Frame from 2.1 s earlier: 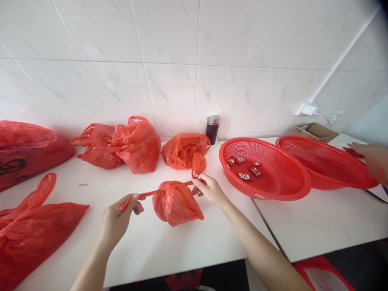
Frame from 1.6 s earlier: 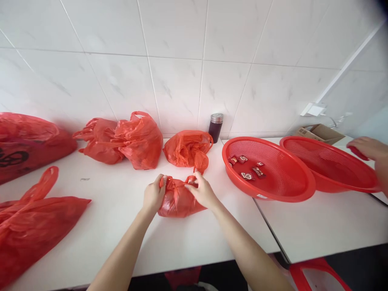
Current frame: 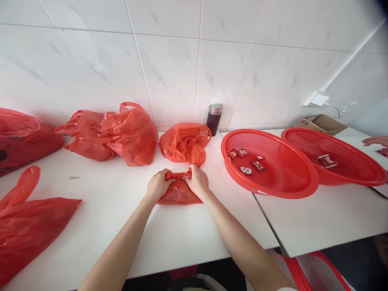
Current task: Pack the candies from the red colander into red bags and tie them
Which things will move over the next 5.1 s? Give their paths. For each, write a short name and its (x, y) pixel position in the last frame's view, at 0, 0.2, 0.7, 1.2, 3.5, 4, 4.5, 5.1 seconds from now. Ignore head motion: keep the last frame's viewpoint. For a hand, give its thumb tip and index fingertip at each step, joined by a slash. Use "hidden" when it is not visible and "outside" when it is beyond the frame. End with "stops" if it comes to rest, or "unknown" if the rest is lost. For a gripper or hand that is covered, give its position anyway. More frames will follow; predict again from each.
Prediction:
small red bag of candies: (179, 189) (180, 199) (182, 202) (191, 202) hidden hidden outside outside
small red bag of candies: (32, 230) (32, 230) (32, 230) (32, 230) (32, 230) (32, 230) (32, 230) outside
left hand: (173, 178)/(172, 175) (168, 183)/(168, 188) (156, 209)/(160, 221) (183, 195)/(185, 189) unknown
right hand: (184, 178)/(187, 169) (183, 181)/(188, 172) (199, 166)/(197, 167) (203, 164)/(199, 161) outside outside outside outside

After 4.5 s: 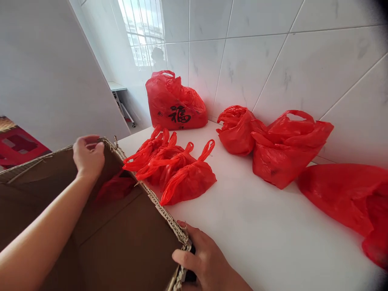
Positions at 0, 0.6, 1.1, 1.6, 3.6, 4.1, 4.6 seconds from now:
small red bag of candies: (190, 180) (166, 156) (134, 177) (117, 189) (120, 194) hidden hidden
small red bag of candies: (172, 166) (172, 166) (172, 166) (172, 166) (133, 229) (122, 192) (122, 198)
right hand: outside/(173, 261) outside/(173, 257) outside/(175, 259) (174, 271)/(174, 257) (175, 280)/(174, 256) stops

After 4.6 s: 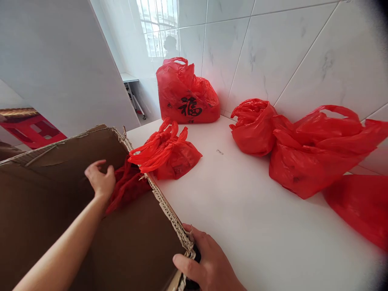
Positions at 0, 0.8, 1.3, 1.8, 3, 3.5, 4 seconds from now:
small red bag of candies: (178, 158) (154, 147) (116, 211) (130, 193) hidden hidden hidden
small red bag of candies: (159, 148) (159, 148) (159, 148) (159, 148) (98, 192) (116, 200) (135, 209)
left hand: (112, 165)/(105, 162) (144, 129)/(148, 128) (129, 193)/(128, 196) (134, 179)/(131, 178) (98, 176)/(105, 167) unknown
right hand: (175, 287)/(176, 260) outside/(176, 262) outside/(175, 263) outside/(175, 263) outside/(174, 263) stops

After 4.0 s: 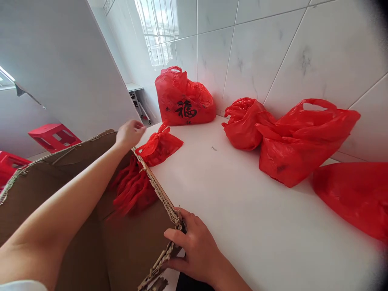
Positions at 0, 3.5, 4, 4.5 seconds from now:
right hand: (162, 269)/(165, 235) (163, 270)/(165, 235) (163, 269)/(164, 233) outside

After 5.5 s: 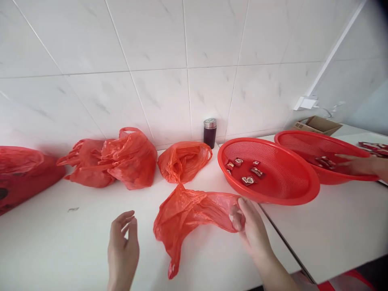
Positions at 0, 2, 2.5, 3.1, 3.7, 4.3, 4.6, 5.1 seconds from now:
thin red plastic bag: (188, 214) (210, 275) (261, 285) (259, 279) (271, 284) (209, 271) (188, 257) (188, 255)
red plastic colander: (268, 171) (242, 200) (232, 197) (231, 193) (236, 190) stops
handful of wrapped candies: (244, 171) (244, 171) (205, 195) (221, 204) (219, 202) (184, 251) (189, 239) (189, 239)
red and white wrapped candy: hidden (232, 229) (232, 229) (232, 229) (232, 229) (232, 229) (232, 229) (200, 218)
left hand: (138, 220)/(135, 215) (174, 255)/(181, 253) (217, 231)/(227, 233) (214, 222)/(223, 226) (219, 218)/(225, 221) (169, 251)/(174, 218) (158, 248)/(162, 220) (158, 241)/(162, 219)
right hand: (240, 198)/(238, 209) (227, 189)/(225, 172) (207, 220)/(197, 191) (231, 225)/(214, 198) (226, 221)/(217, 211) (191, 287)/(173, 261) (211, 208)/(203, 200) (198, 230)/(194, 218)

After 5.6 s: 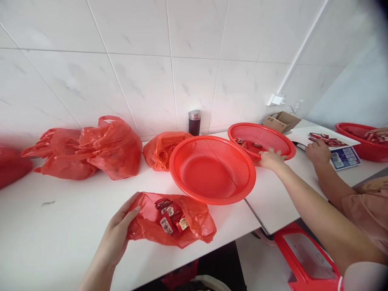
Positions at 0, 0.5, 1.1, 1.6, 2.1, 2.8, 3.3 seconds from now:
thin red plastic bag: (172, 219) (173, 221) (173, 221) (170, 220) (168, 218) (137, 220) (172, 225)
red plastic colander: (212, 169) (218, 166) (267, 149) stops
red plastic colander: (269, 133) (279, 125) (201, 151) (214, 162) stops
left hand: (142, 203)/(139, 193) (185, 183)/(182, 179) (197, 210)/(199, 197) (136, 227)/(133, 227) (102, 226)/(108, 225) unknown

